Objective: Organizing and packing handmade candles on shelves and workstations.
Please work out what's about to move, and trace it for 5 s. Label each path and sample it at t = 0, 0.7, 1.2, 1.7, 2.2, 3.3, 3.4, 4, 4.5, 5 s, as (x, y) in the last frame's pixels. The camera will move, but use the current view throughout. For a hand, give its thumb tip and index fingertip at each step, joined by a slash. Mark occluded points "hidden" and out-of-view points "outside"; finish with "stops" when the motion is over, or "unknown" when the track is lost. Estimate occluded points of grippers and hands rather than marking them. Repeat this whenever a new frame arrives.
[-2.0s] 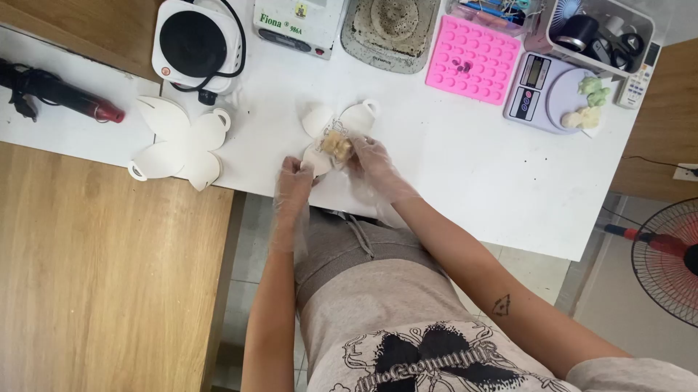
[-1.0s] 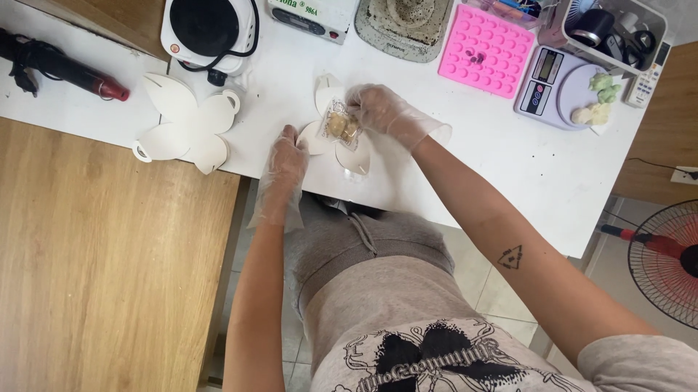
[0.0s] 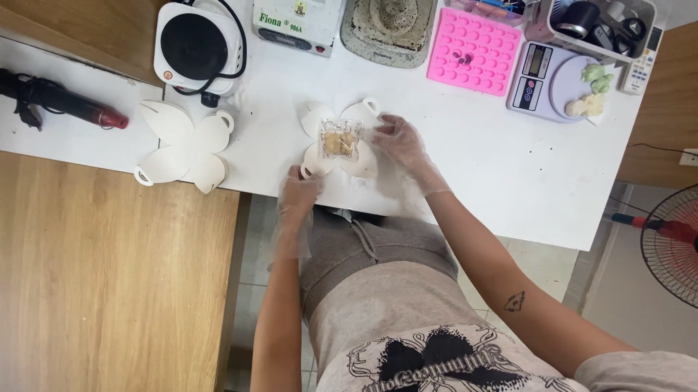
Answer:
green and white leaf-print gift box: (339, 142) (341, 142) (321, 139) (322, 136) (332, 143) (361, 147) (364, 149) (361, 159) (355, 160) (351, 170)
small yellow candle in clear wrapper: (339, 140) (339, 140) (318, 149) hidden hidden hidden hidden hidden hidden hidden
left hand: (318, 174)/(314, 173) (327, 158)/(306, 158) (325, 155)/(300, 141) (329, 156)/(316, 132) (334, 165)/(318, 137) (344, 158)/(351, 137) (352, 156)/(356, 137) (353, 151)/(351, 150) (337, 162)/(354, 159) (335, 156)/(351, 154)
right hand: (372, 137)/(383, 116) (365, 134)/(367, 117) (339, 150)/(328, 128) (332, 160)/(334, 131) (341, 160)/(340, 137) (367, 154)/(367, 146) (370, 155)/(367, 145) (378, 152)/(379, 148) (363, 157)/(365, 163) (378, 146)/(349, 127)

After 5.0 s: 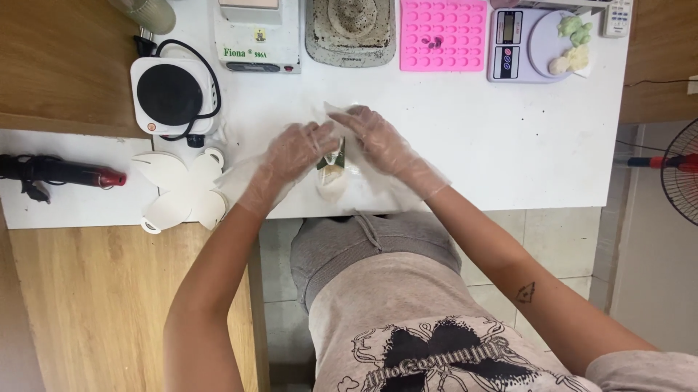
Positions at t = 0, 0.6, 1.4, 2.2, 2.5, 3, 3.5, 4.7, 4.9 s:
green and white leaf-print gift box: (333, 158) (330, 150) (331, 143) (335, 143) (338, 143) (346, 142) (353, 143) (344, 166) (344, 211)
left hand: (316, 145)/(332, 142) (319, 177)/(299, 160) (342, 164)/(306, 136) (332, 158)/(325, 144) (337, 156)/(328, 142) (351, 160)/(343, 150) (350, 154)/(346, 143) (339, 171)/(336, 167) (325, 197)/(327, 202)
right hand: (357, 131)/(326, 114) (346, 154)/(350, 139) (341, 149)/(345, 139) (343, 149)/(339, 141) (345, 149)/(341, 140) (360, 149)/(357, 140) (370, 151)/(369, 144) (364, 168)/(370, 164) (367, 190)/(359, 175)

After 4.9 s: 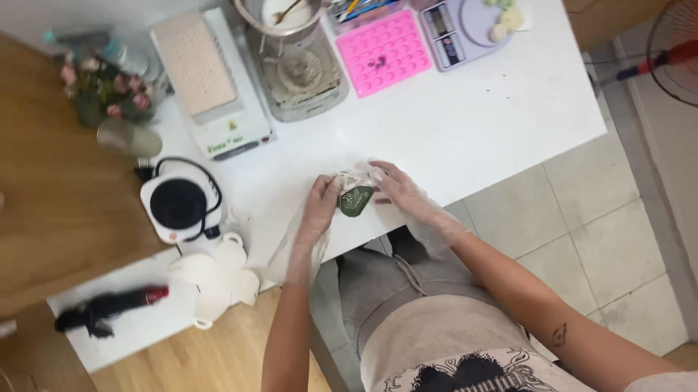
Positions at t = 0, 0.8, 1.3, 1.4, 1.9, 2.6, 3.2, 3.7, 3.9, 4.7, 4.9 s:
green and white leaf-print gift box: (354, 195) (592, 326) outside outside outside outside outside outside outside outside outside
left hand: (339, 182)/(340, 188) (611, 325)/(592, 302) outside outside outside outside outside outside outside outside outside
right hand: (377, 174)/(371, 163) (590, 335)/(580, 302) outside outside outside outside outside outside outside outside outside

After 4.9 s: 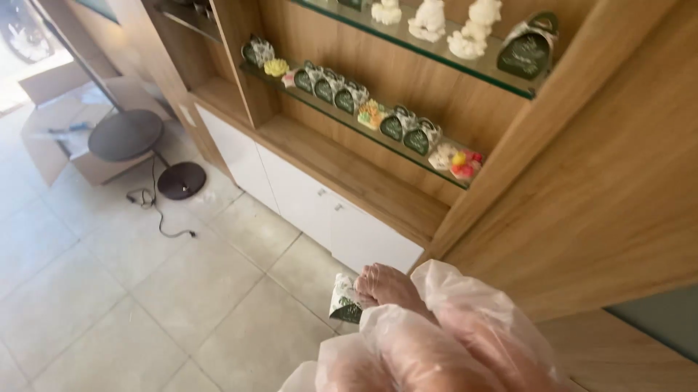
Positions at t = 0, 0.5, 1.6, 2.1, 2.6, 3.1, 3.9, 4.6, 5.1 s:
green and white leaf-print gift box: (347, 298) (292, 190) (272, 132) (263, 117) (267, 99) (252, 97) (243, 102) (242, 96) (241, 95)
left hand: (419, 341)/(414, 299) (240, 146)/(237, 102) (274, 125)/(294, 135) (275, 114)/(288, 122) (270, 82)/(288, 97) (253, 81)/(276, 91) (245, 83)/(270, 94) (239, 81)/(264, 89) (240, 81)/(264, 88)
right hand: (405, 287)/(414, 295) (305, 186)/(301, 177) (271, 108)/(279, 108) (262, 91)/(271, 93) outside outside outside outside outside

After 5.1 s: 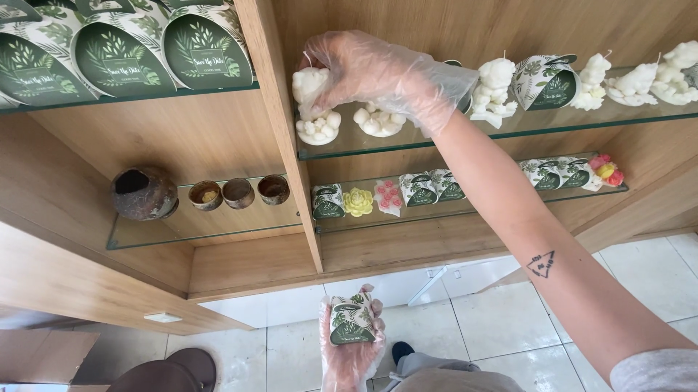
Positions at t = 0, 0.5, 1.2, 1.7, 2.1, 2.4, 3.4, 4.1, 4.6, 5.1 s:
green and white leaf-print gift box: (351, 320) (347, 325) (351, 325) (354, 325) (359, 323) (360, 323) (364, 329) (399, 319) (391, 312) (384, 306)
white teddy bear candle with round ears: (380, 117) (374, 105) (362, 106) (380, 103) stops
green and white leaf-print gift box: (459, 87) (459, 87) (459, 87) (459, 87) (438, 101) (426, 111) (424, 112) (431, 97) stops
left hand: (325, 300)/(367, 286) (319, 302)/(361, 291) (325, 305)/(367, 294) (328, 306)/(370, 296) (334, 300)/(376, 294) (336, 299)/(377, 292) (340, 302)/(383, 299) (378, 292)/(422, 297) unknown
right hand: (318, 114)/(308, 73) (393, 96)/(373, 61) (369, 104)/(360, 75) (373, 82)/(363, 56) (458, 83)/(451, 66) (442, 86)/(441, 76) (432, 91)/(432, 78) (694, 89)/outside (533, 143)/(522, 123) (462, 249)/(449, 240)

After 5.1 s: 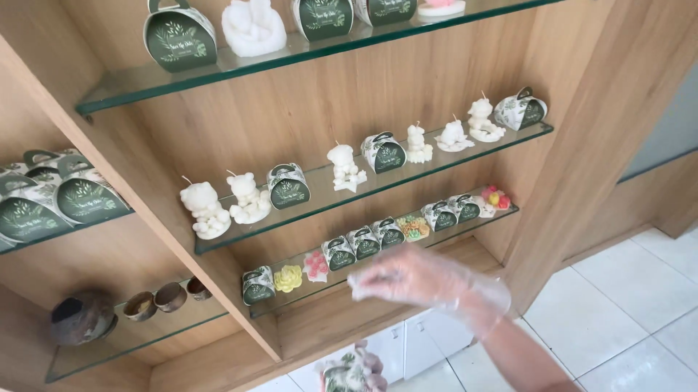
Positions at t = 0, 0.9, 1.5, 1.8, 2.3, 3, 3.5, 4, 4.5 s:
green and white leaf-print gift box: (347, 376) outside outside outside outside outside outside outside outside
white bear candle with star base: (346, 168) (346, 168) (323, 176) (318, 176) (315, 180) stops
green and white leaf-print gift box: (384, 152) (384, 152) (384, 152) (384, 152) (384, 152) (384, 152) (381, 163) (368, 169) (347, 176)
left hand: (320, 362)/(360, 343) outside/(350, 386) outside/(362, 373) outside/(359, 381) outside/(358, 387) outside/(367, 381) outside/(385, 375) outside/(377, 389) outside/(369, 387)
right hand: (364, 295)/(357, 291) (347, 178)/(333, 154) (323, 174)/(319, 158) (318, 173)/(311, 157) (316, 179)/(311, 159) (378, 132)/(370, 124) (380, 144)/(373, 136) (368, 149)/(366, 144) (349, 157)/(347, 150)

